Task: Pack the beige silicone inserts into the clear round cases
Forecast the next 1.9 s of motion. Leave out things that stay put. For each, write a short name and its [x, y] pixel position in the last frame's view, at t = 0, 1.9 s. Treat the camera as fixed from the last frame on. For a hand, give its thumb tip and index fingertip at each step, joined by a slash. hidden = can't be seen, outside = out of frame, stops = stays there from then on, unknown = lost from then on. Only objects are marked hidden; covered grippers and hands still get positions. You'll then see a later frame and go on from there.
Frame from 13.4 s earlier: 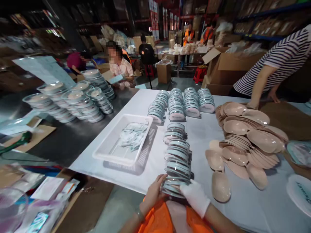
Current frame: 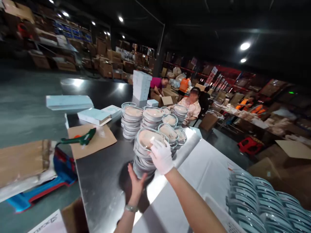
stack of filled clear cases: [147, 153] [236, 201]
row of empty clear cases: [272, 208] outside
left hand: [151, 170]/[133, 163] outside
right hand: [149, 152]/[149, 147] outside

